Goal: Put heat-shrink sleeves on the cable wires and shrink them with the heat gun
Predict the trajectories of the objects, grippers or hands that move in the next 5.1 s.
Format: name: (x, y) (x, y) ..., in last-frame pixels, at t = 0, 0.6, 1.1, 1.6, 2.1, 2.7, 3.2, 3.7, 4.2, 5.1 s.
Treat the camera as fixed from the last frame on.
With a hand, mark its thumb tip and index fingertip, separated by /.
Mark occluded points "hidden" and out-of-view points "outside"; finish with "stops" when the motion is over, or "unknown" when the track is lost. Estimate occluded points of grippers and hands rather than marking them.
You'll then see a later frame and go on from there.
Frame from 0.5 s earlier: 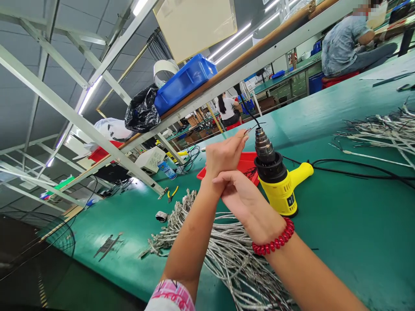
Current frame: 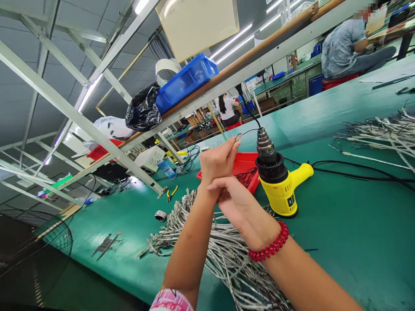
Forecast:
grey braided cable with black-sleeved wire: (238, 137) (245, 135) (252, 132) (252, 132) (241, 137) (238, 137) (240, 138) (242, 141) (249, 141) (245, 139)
left hand: (239, 143)/(236, 139) (248, 137)/(236, 153) (255, 132)/(240, 150) (258, 133)/(240, 149) (242, 139)/(230, 155) (242, 142)/(229, 154) (243, 143)/(231, 154) (243, 145)/(230, 160) (246, 147)/(234, 160) (247, 143)/(232, 159)
right hand: (209, 186)/(209, 171) (215, 179)/(217, 172) (221, 173)/(220, 164) (221, 174)/(219, 162) (209, 185)/(210, 175) (208, 187)/(207, 176) (208, 188)/(209, 176) (206, 193)/(208, 175) (208, 196)/(205, 170) (204, 195)/(199, 164)

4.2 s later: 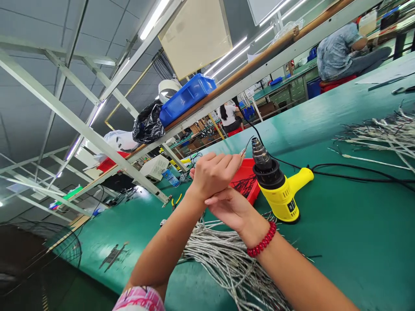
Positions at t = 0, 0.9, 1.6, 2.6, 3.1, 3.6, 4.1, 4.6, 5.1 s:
grey braided cable with black-sleeved wire: (243, 151) (240, 150) (237, 145) (246, 140) (239, 145) (178, 186) (194, 194) (198, 201) (195, 203)
left hand: (241, 157)/(231, 169) (242, 154)/(229, 168) (238, 145)/(228, 161) (246, 137)/(239, 152) (238, 143)/(231, 159) (170, 189)/(180, 212) (188, 199)/(200, 221) (191, 207)/(210, 228) (189, 211)/(207, 229)
right hand: (207, 205)/(205, 180) (204, 203)/(198, 175) (206, 189)/(202, 164) (217, 181)/(208, 156) (209, 188)/(201, 161) (184, 220)/(187, 185) (188, 204)/(189, 202) (193, 211)/(190, 210) (189, 214)/(188, 213)

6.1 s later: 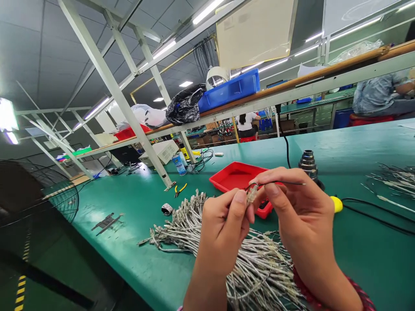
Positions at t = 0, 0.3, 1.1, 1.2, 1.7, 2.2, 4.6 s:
grey braided cable with black-sleeved wire: (252, 194) (249, 197) (248, 204) (254, 201) (235, 185) (213, 183) hidden
left hand: (241, 192)/(249, 224) (239, 192)/(248, 228) (248, 193)/(253, 215) (247, 193)/(249, 215) (239, 201)/(240, 180) (210, 197)/(218, 219) (139, 196)/(137, 184)
right hand: (264, 182)/(260, 182) (260, 185)/(253, 179) (249, 186)/(244, 199) (251, 183)/(250, 203) (236, 192)/(247, 214) (225, 221)/(210, 211) unknown

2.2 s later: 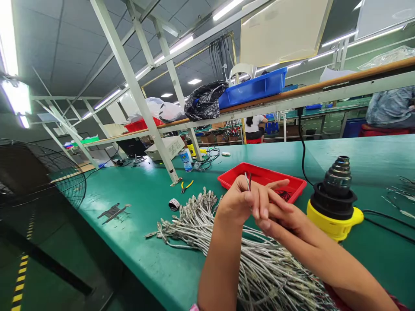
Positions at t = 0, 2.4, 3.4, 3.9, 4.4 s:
left hand: (257, 194)/(252, 218) (181, 186)/(187, 173) (258, 198)/(264, 203) (273, 247)/(266, 227) (191, 165)/(195, 185)

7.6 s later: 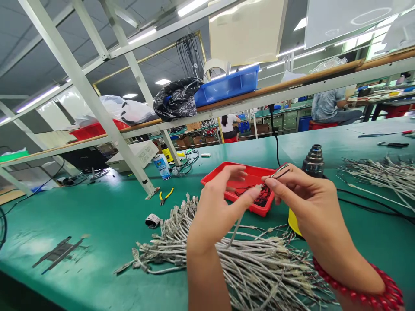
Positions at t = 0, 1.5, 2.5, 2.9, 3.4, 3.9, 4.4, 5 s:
grey braided cable with connector: (259, 188) (258, 186) (267, 195) (267, 183) (268, 176) (264, 171) (265, 176) (272, 181)
thin black heat-shrink sleeve: (279, 172) (268, 169) (282, 179) (289, 169) (281, 169) (282, 160) (288, 166) (291, 168)
left hand: (259, 187)/(251, 171) (260, 193)/(248, 211) (269, 197)/(265, 221) (264, 184)/(259, 208) (266, 176)/(278, 171) (269, 174)/(270, 167) (273, 180)/(271, 178) (279, 188)/(277, 186)
right hand: (263, 180)/(268, 193) (262, 179)/(264, 185) (275, 185)/(277, 192) (267, 189)/(269, 195) (269, 183)/(267, 181) (266, 184)/(256, 178) (283, 174)/(281, 170) (278, 174)/(279, 176)

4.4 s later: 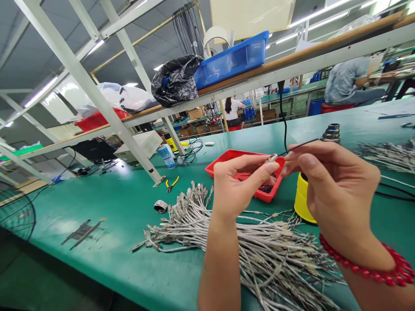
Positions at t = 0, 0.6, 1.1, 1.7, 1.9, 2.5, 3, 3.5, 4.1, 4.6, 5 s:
grey braided cable with connector: (272, 159) (280, 163) (279, 161) (282, 134) (326, 109) (316, 121) (317, 122) (312, 125) (308, 126) (316, 125) (322, 122)
thin black heat-shrink sleeve: (300, 146) (303, 148) (302, 146) (298, 121) (347, 99) (341, 113) (345, 113) (334, 117) (330, 117) (339, 117) (346, 115)
left hand: (281, 163)/(279, 161) (288, 171)/(286, 170) (283, 167)/(284, 166) (290, 135)/(289, 137) (324, 112)/(328, 108) (322, 121)/(320, 123) (324, 120)/(322, 123) (313, 126)/(310, 128) (308, 127)/(307, 128) (318, 124)/(317, 125) (325, 123)/(323, 123)
right hand: (294, 155)/(291, 151) (287, 156)/(289, 158) (285, 157)/(286, 154) (223, 212)/(226, 190) (277, 174)/(259, 158) (297, 158)/(273, 143) (299, 149)/(270, 143) (287, 168)/(260, 151) (288, 168)/(257, 148) (296, 152)/(268, 143) (301, 149)/(275, 141)

